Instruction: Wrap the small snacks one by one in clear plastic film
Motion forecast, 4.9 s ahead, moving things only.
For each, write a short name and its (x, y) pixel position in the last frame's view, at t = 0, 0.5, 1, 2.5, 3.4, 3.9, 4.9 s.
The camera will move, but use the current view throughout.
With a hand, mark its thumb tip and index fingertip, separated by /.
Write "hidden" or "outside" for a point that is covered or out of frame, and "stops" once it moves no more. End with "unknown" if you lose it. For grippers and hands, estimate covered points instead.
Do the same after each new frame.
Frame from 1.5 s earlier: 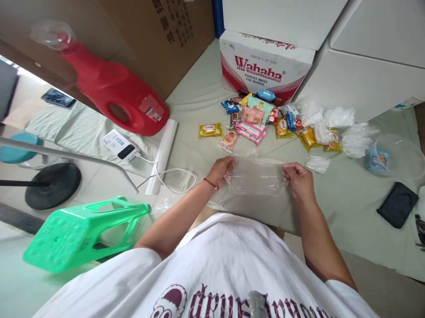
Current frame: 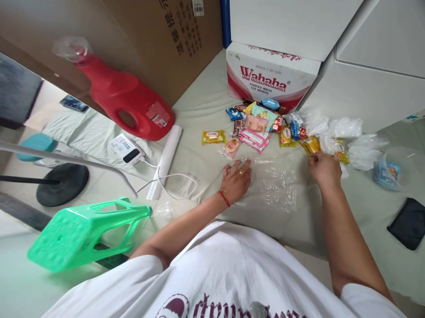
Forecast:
clear plastic film: (269, 183) (264, 184) (259, 186) (257, 168) (246, 173) (257, 181) (264, 179)
bright pink snack packet: (254, 140) (253, 141) (279, 145) (258, 178) (258, 177) (256, 179) (260, 177)
left hand: (249, 178)/(255, 170) (250, 181)/(252, 167) (247, 179)/(249, 165) (226, 157)/(226, 156) (254, 186)/(262, 183) unknown
right hand: (306, 157)/(305, 157) (252, 148)/(265, 137) (276, 157)/(286, 143) (286, 175)/(286, 177) (267, 179)/(260, 181) (261, 202)/(257, 197) (275, 171)/(276, 175)

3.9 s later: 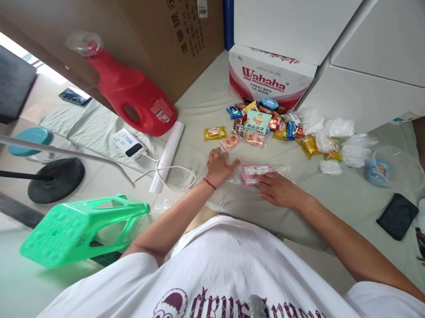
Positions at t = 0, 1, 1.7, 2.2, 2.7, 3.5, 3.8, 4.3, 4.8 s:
clear plastic film: (258, 174) (263, 172) (256, 173) (326, 179) (392, 156) (391, 161) stops
bright pink snack packet: (256, 174) (259, 172) (256, 174) (325, 181) (392, 156) (391, 161) stops
clear plastic film: (312, 124) (312, 124) (312, 124) (312, 124) (312, 124) (315, 129) (278, 177) (270, 177) (260, 176)
right hand: (261, 195)/(257, 191) (274, 167)/(275, 170) (264, 169)/(260, 172) (340, 184)/(338, 185) (384, 156)/(392, 166) (317, 123)/(321, 121) (278, 171)/(280, 171) (279, 173)/(278, 169) (266, 185)/(264, 179)

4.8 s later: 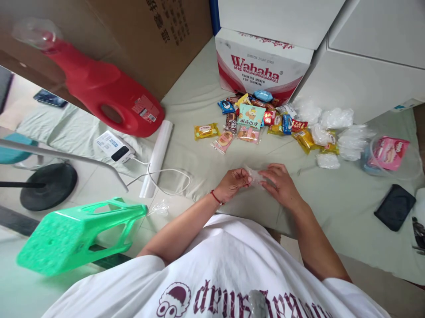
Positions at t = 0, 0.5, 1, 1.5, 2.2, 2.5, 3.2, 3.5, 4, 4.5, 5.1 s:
clear plastic film: (255, 176) (256, 185) (264, 182) (257, 179) (265, 179) (256, 178) (245, 174) (258, 175) (247, 167) (264, 163) (278, 170)
left hand: (254, 179)/(247, 181) (237, 169)/(231, 173) (249, 171)/(250, 173) (241, 167)/(244, 166) (239, 159)/(235, 162) (237, 159)/(233, 159) (230, 165)/(230, 174) (233, 159)/(227, 167) (222, 159)/(215, 151) (256, 170)/(273, 169) (233, 184)/(234, 174)
right hand: (261, 185)/(259, 178) (273, 175)/(276, 180) (298, 177)/(282, 174) (268, 189)/(268, 186) (289, 180)/(295, 167) (277, 174)/(279, 172) (271, 178)/(273, 176) (291, 161)/(294, 159) (269, 176)/(265, 165) (271, 164)/(268, 157) (279, 156)/(281, 154)

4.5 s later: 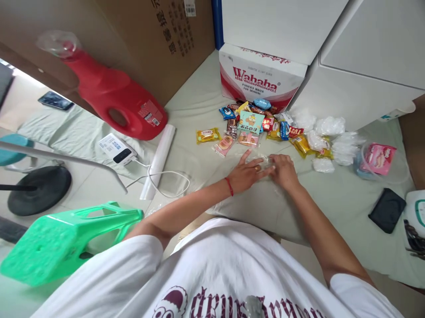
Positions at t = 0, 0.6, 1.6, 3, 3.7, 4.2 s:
clear plastic film: (263, 165) (277, 172) (261, 190) (268, 183) stops
left hand: (256, 172)/(272, 171) (234, 186)/(235, 176) (232, 180)/(233, 182) (233, 155)/(234, 158) (229, 162)/(227, 152) (253, 164)/(252, 157)
right hand: (270, 166)/(267, 160) (277, 158)/(279, 157) (280, 180)/(283, 181) (271, 220)/(262, 220) (230, 187)/(232, 172) (233, 190)/(233, 175)

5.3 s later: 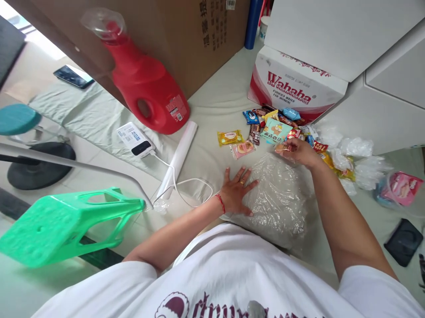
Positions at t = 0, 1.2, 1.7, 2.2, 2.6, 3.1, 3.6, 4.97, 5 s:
clear plastic film: (276, 196) (272, 203) (275, 202) (276, 204) (275, 205) (274, 205) (272, 206) (283, 192) (282, 191)
clear packet of orange biscuits: hidden (262, 161) (279, 192) (274, 195) (287, 191) (272, 191) (272, 192) (283, 196) (283, 196)
pale pink round-biscuit packet: (243, 149) (257, 161) (275, 192) (271, 195) (285, 191) (270, 191) (270, 192) (283, 196) (283, 196)

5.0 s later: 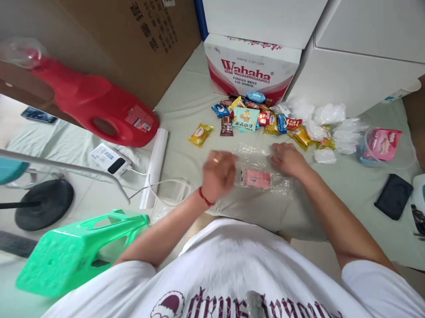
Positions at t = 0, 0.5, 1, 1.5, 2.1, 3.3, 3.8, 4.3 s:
clear plastic film: (258, 175) (255, 174) (248, 179) (261, 179) (261, 182) hidden (401, 153) (401, 153)
clear packet of orange biscuits: (256, 179) (257, 179) (251, 182) (255, 182) (260, 182) hidden (399, 153) (399, 153)
pale pink round-biscuit packet: (256, 179) (257, 179) (251, 182) (255, 182) (260, 182) hidden (399, 153) (399, 153)
left hand: (231, 162)/(237, 158) (249, 181)/(254, 180) unknown
right hand: (274, 157)/(275, 151) (264, 172)/(259, 172) (258, 194)/(247, 186) (261, 194)/(253, 191) (273, 184)/(273, 186) unknown

